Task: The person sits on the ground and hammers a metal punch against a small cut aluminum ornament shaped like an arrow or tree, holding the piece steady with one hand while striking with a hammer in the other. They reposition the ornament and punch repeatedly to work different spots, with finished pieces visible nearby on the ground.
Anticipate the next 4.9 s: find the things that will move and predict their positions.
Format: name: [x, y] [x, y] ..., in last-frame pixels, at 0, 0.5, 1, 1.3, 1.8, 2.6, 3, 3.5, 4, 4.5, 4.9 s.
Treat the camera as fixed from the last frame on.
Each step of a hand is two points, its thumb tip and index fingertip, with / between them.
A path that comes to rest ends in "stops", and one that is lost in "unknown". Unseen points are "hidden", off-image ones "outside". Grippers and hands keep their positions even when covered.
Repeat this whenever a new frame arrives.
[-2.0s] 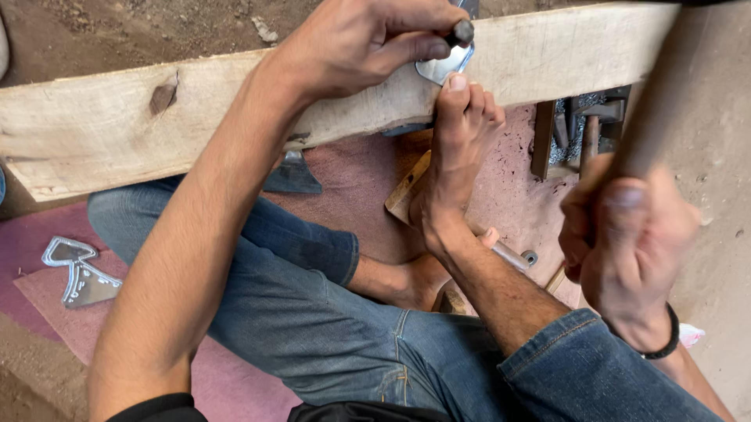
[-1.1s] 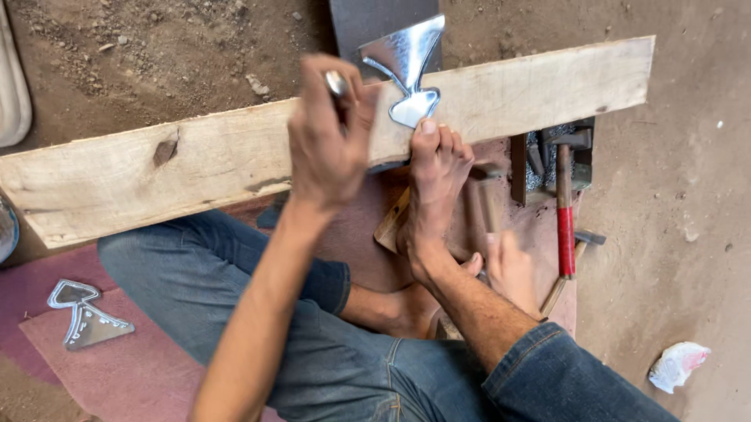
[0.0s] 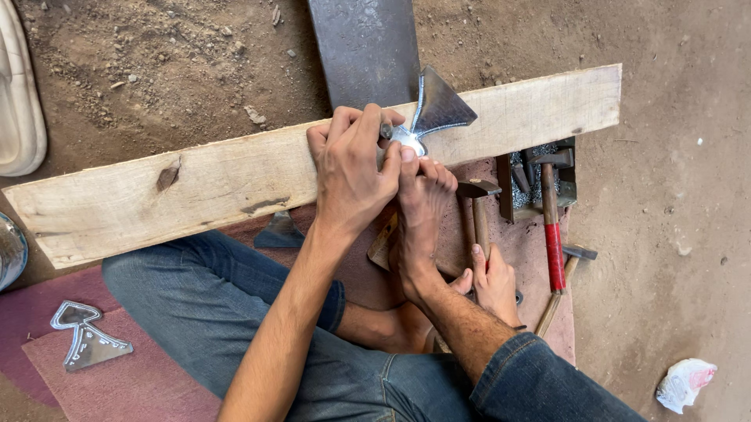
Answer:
large wooden-handled hammer: [480, 225] [482, 222] [511, 215] [499, 196] [649, 197] [601, 137] [524, 149] [588, 130] [516, 149] [550, 149] [526, 148]
steel punch: [386, 131] [383, 71] [414, 107] [414, 105] [420, 104] [422, 103] [424, 103] [425, 103] [426, 107] stops
left hand: [399, 145]/[395, 121] [390, 82]/[392, 66] [407, 117]/[423, 96] [403, 112]/[421, 93] [406, 112]/[425, 91] [409, 112]/[427, 89] [409, 113]/[427, 90] [412, 115]/[430, 89] [411, 116]/[428, 91] [411, 116]/[428, 97] [407, 120]/[428, 96]
right hand: [409, 180]/[410, 150] [404, 169]/[409, 155] [407, 167]/[410, 144] [481, 221]/[475, 225] [586, 243]/[551, 231] [553, 206]/[530, 220] [524, 207]/[516, 223] [569, 206]/[539, 222] [526, 211]/[516, 234] [543, 207]/[526, 225] [536, 218]/[524, 235]

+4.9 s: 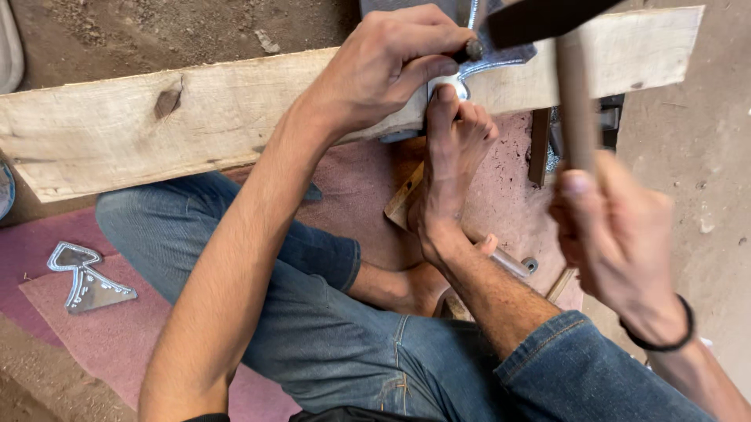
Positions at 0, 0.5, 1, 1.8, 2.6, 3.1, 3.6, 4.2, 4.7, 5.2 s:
large wooden-handled hammer: [575, 103] [603, 110] [674, 113] [578, 114] [621, 116] [586, 136] [700, 214] [623, 112] [595, 124] [688, 141]
steel punch: [468, 53] [471, 53] [470, 58] [471, 61] [452, 39] [458, 62] [461, 69] [464, 72] [466, 75] [468, 78]
left hand: [440, 64]/[468, 34] [445, 66]/[465, 47] [446, 69]/[468, 44] [447, 76]/[467, 55] [442, 50]/[468, 21] [441, 75]/[458, 54] [436, 78]/[452, 64] [443, 85]/[457, 69] [447, 90]/[461, 74] [452, 92]/[470, 69]
right hand: [577, 184]/[556, 202] [587, 179]/[567, 192] [617, 188]/[582, 202] [573, 193]/[553, 207] [610, 191]/[576, 207] [583, 205]/[562, 221] [673, 223]/[616, 217] [606, 192]/[576, 209] [572, 200]/[564, 219] [633, 208]/[586, 213]

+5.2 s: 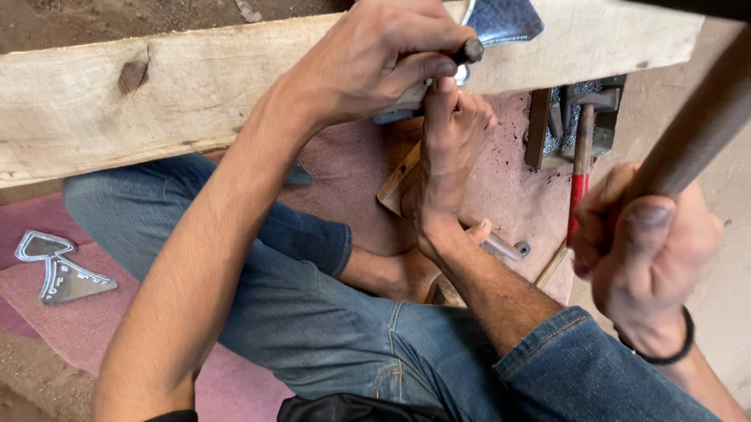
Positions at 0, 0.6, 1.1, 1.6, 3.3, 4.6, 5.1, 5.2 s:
large wooden-handled hammer: [698, 123] [577, 115] [500, 174] [486, 170] hidden hidden hidden hidden
steel punch: [467, 53] [462, 35] outside outside hidden [380, 19] [354, 17] [352, 25]
arrow-shaped aluminum ornament with beaded edge: [493, 28] [493, 28] [493, 28] [493, 28] [493, 28] [457, 48] [435, 32] [436, 33]
left hand: [450, 68]/[470, 42] [437, 52]/[460, 31] outside outside [324, 79]/[311, 86] [407, 41]/[382, 29] [384, 36]/[358, 23] [385, 37]/[358, 33]
right hand: [637, 194]/[586, 198] [590, 189]/[556, 208] [434, 88]/[430, 115] [396, 82]/[399, 64] [368, 38]/[395, 17] [407, 35]/[437, 41] [384, 59]/[402, 25] [386, 57]/[402, 27]

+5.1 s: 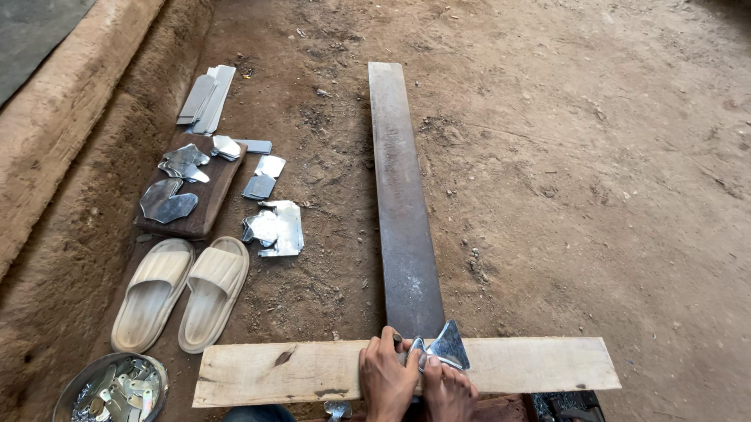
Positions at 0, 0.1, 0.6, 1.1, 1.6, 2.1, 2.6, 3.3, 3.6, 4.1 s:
steel punch: [398, 341] [396, 345] [401, 357] [405, 347] [394, 339] [398, 349] [396, 351] [401, 355] [358, 330] [432, 320]
left hand: [417, 353]/[400, 344] [418, 354]/[400, 350] [420, 352]/[408, 351] [418, 352]/[412, 336] [412, 345]/[405, 334] [415, 345]/[406, 341] [413, 347]/[402, 349] [418, 348]/[405, 350] [379, 308]/[368, 320] [433, 330]/[442, 318]
right hand: [420, 370]/[430, 348] [421, 369]/[430, 349] [426, 370]/[431, 349] [427, 366]/[430, 351] [424, 371]/[427, 351] [426, 365]/[426, 349] [423, 369]/[424, 350] [427, 368]/[424, 346] [427, 372]/[427, 358] [432, 385]/[430, 374]

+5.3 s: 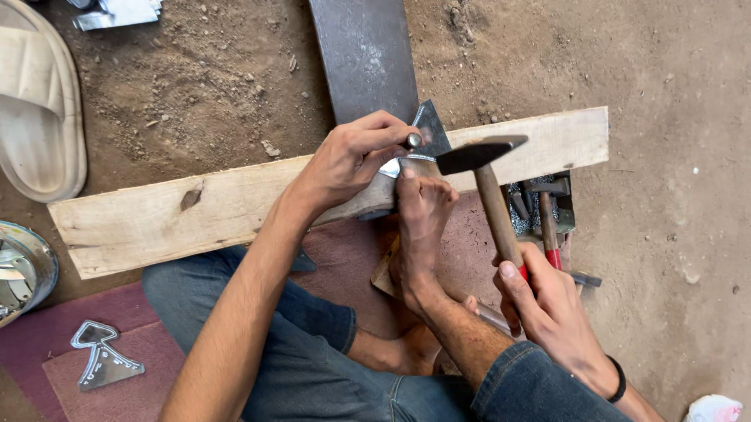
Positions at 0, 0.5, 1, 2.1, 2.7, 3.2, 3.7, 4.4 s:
large wooden-handled hammer: [496, 211] [545, 176] [495, 179] [509, 178] [497, 185] [522, 184] [565, 181] [532, 186]
steel punch: [411, 142] [417, 143] [418, 142] [422, 143] [419, 147] [428, 144] [433, 143] [428, 154]
left hand: [394, 149]/[417, 133] [398, 148]/[423, 130] [402, 149]/[422, 131] [409, 151]/[424, 133] [411, 151]/[420, 137] [413, 153]/[428, 132] [413, 152]/[422, 132] [420, 163]/[428, 147]
right hand: [508, 264]/[501, 271] [523, 245]/[514, 243] [509, 244]/[507, 250] [523, 244]/[527, 256] [526, 244]/[526, 256] [530, 253]/[536, 260] [534, 245]/[539, 257] [539, 250]/[537, 267]

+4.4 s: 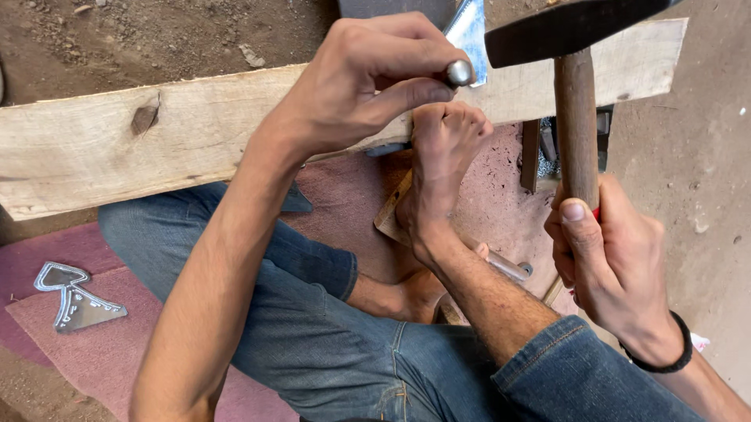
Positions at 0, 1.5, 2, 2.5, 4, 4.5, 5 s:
large wooden-handled hammer: [576, 123] [649, 126] [561, 126] [534, 134] [492, 216] stops
steel punch: [455, 75] [448, 69] [444, 70] [442, 69] [437, 8] outside [306, 5]
arrow-shaped aluminum ornament with beaded edge: [467, 49] [467, 49] [467, 49] [467, 49] [450, 51] [359, 33] [377, 26]
left hand: [443, 87]/[456, 65] [425, 81]/[442, 61] [418, 86]/[440, 68] [418, 82]/[437, 63] [427, 48]/outside [365, 44]/[308, 1] [388, 45]/outside
right hand: [574, 201]/[563, 219] [597, 201]/[575, 206] [561, 205]/[555, 215] [559, 209]/[548, 220] [409, 102]/[418, 97] [419, 108]/[417, 93] [409, 112]/[409, 89]

